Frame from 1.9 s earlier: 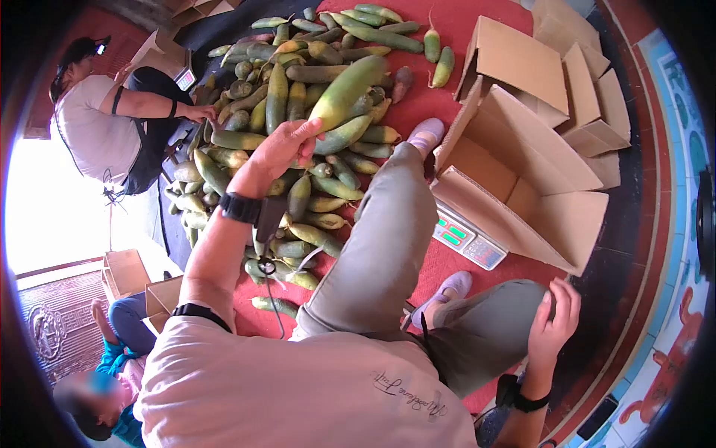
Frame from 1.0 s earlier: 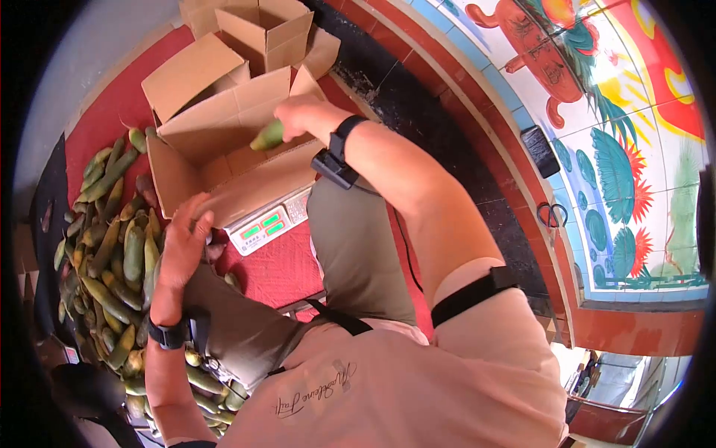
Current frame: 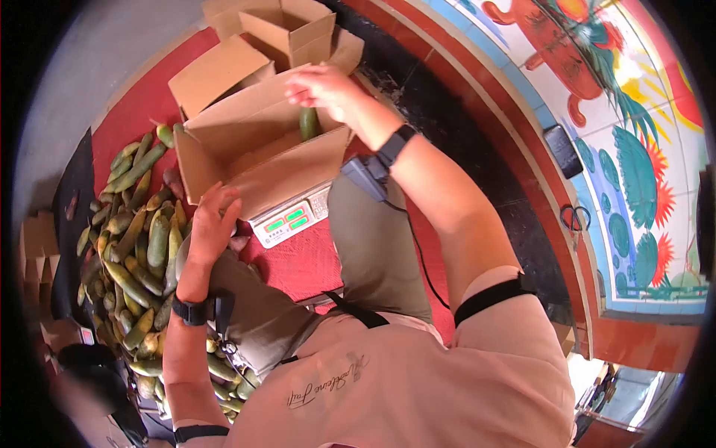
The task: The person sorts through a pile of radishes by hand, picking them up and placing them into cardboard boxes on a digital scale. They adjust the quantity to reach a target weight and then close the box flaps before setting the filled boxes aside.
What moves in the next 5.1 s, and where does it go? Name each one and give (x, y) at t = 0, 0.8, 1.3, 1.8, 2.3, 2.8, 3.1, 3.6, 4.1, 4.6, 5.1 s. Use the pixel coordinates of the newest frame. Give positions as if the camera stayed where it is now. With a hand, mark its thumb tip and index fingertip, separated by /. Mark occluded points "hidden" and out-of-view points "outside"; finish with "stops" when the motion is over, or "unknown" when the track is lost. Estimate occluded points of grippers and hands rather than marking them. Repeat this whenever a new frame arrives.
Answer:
left hand: (236, 204)/(232, 193) (230, 196)/(229, 188) (227, 195)/(227, 187) (229, 194)/(229, 185) (207, 178)/(205, 174) (196, 171)/(198, 168) (163, 176)/(169, 172) (151, 242)/(154, 240) (175, 260)/(171, 255) (171, 258)/(173, 258) (177, 264)/(184, 261)
right hand: (291, 76)/(289, 85) (284, 153)/(285, 152) (272, 163)/(273, 160) (268, 166)/(273, 166) (281, 147)/(269, 139) (311, 134)/(307, 126) (315, 137)/(309, 128) (319, 138)/(314, 131) (309, 138)/(310, 135) (314, 119)/(321, 121) (307, 123)/(317, 127)

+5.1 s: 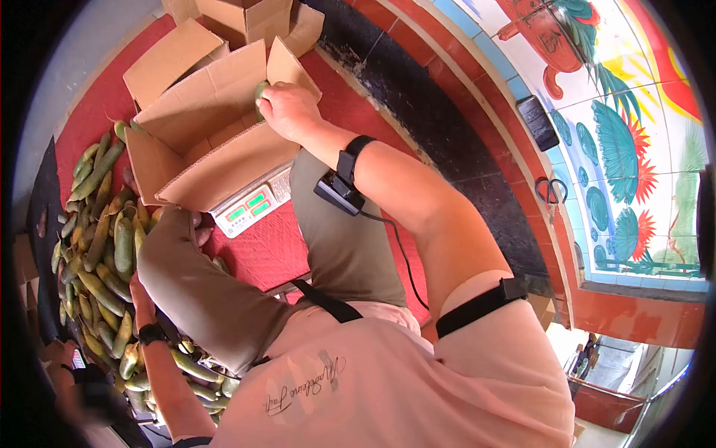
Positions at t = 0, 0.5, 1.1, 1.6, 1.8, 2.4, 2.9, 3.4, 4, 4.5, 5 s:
thick brownish-green radish: hidden hidden (164, 260) (164, 260) (164, 260) (111, 260) (179, 163) (259, 113) (233, 130) stops
left hand: (142, 268)/(149, 263) (154, 276)/(155, 273) (162, 291)/(155, 289) (169, 278)/(152, 271) (174, 278)/(158, 273) (104, 289)/(107, 279) (134, 196)/(151, 186) (126, 276)/(129, 274) (192, 341)/(185, 337) (158, 333)/(151, 333) (174, 321)/(172, 315)
right hand: (258, 102)/(269, 105) (247, 120)/(259, 116) (298, 109)/(303, 110) (303, 109)/(308, 110) (297, 109)/(302, 109) (285, 109)/(293, 108) (208, 165)/(189, 130) (261, 110)/(267, 92) (289, 107)/(284, 102) (305, 118)/(304, 116) (314, 118)/(313, 116)

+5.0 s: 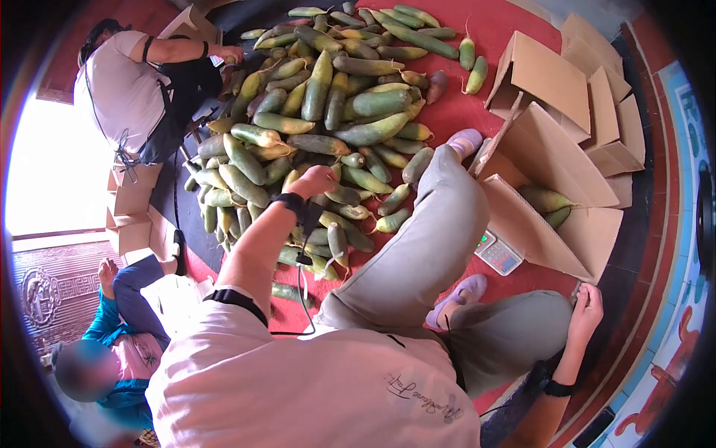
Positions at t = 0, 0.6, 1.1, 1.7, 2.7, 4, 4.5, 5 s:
large long green radish: (374, 131) (374, 131) (391, 127) (342, 105) (587, 178) (527, 201) stops
left hand: (331, 185)/(334, 179) (357, 140)/(361, 128) (380, 142)/(379, 123) (353, 112)/(341, 99) (505, 105)/(513, 110) outside unknown
right hand: (585, 290)/(584, 286) (588, 286)/(586, 285) (589, 284)/(586, 284) (588, 287)/(587, 286) (595, 224)/(620, 193) (587, 216)/(590, 199) (436, 270)/(435, 218) (423, 283)/(428, 217)

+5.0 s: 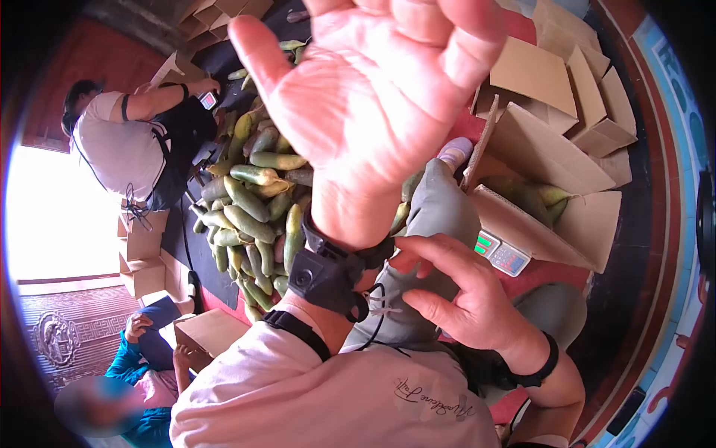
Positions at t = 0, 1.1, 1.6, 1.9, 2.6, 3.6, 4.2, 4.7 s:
short grey-green radish: (412, 185) (412, 185) (412, 185) (412, 185) (415, 177) (526, 186) hidden hidden
left hand: (257, 26)/outside (349, 23)/(518, 25) (400, 66)/(446, 88) (362, 140)/(376, 149) (416, 194)/(402, 193) (526, 186)/(513, 159) (398, 110)/(400, 111) (349, 149)/(340, 148)
right hand: (406, 299)/(401, 238) (427, 292)/(419, 238) (529, 271)/(526, 248) (594, 284)/(594, 276) (595, 291)/(595, 287) (592, 289)/(592, 284) stops

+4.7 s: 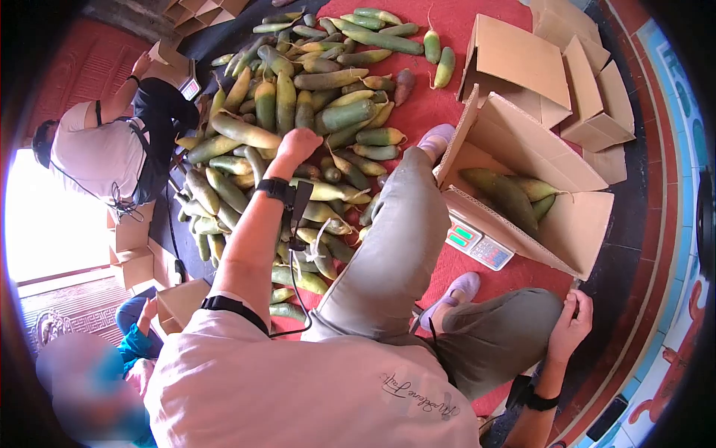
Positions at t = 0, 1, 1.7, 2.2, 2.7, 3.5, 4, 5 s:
curved yellow-green radish: hidden (303, 186) (317, 125) (522, 131) (532, 168) (507, 160) stops
empty cardboard box: hidden hidden hidden hidden (506, 405) (506, 405) (504, 389) (542, 367)
left hand: (321, 139)/(314, 138) (322, 194)/(324, 190) (276, 116)/(281, 106) (559, 109)/(565, 104) (525, 142)/(528, 135) (478, 246)/(500, 202) (459, 228)/(484, 201) (456, 231)/(473, 202)
right hand: (574, 297)/(573, 291) (573, 300)/(573, 295) (572, 296)/(573, 291) (576, 301)/(576, 297) (572, 300)/(572, 295) (550, 390)/(552, 389) (524, 357)/(536, 343) (516, 376)/(520, 376)

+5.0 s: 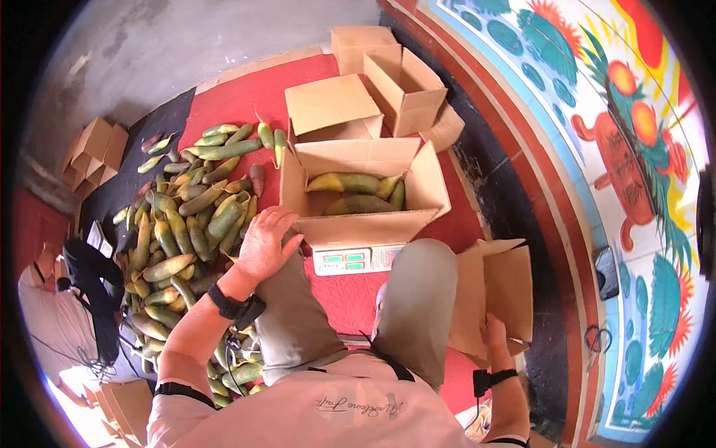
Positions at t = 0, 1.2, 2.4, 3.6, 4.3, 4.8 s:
empty cardboard box: (492, 297) (432, 11) (336, 81) stops
left hand: (296, 238)/(294, 215) (281, 241)/(274, 220) (276, 236)/(275, 219) (254, 229)/(252, 220) (221, 283)/(210, 273) (220, 268)/(210, 260)
right hand: (482, 322)/(486, 319) (524, 15)/(520, 21) (386, 97)/(382, 89) (412, 233)/(410, 226) (424, 230)/(421, 226) (426, 231)/(423, 229)

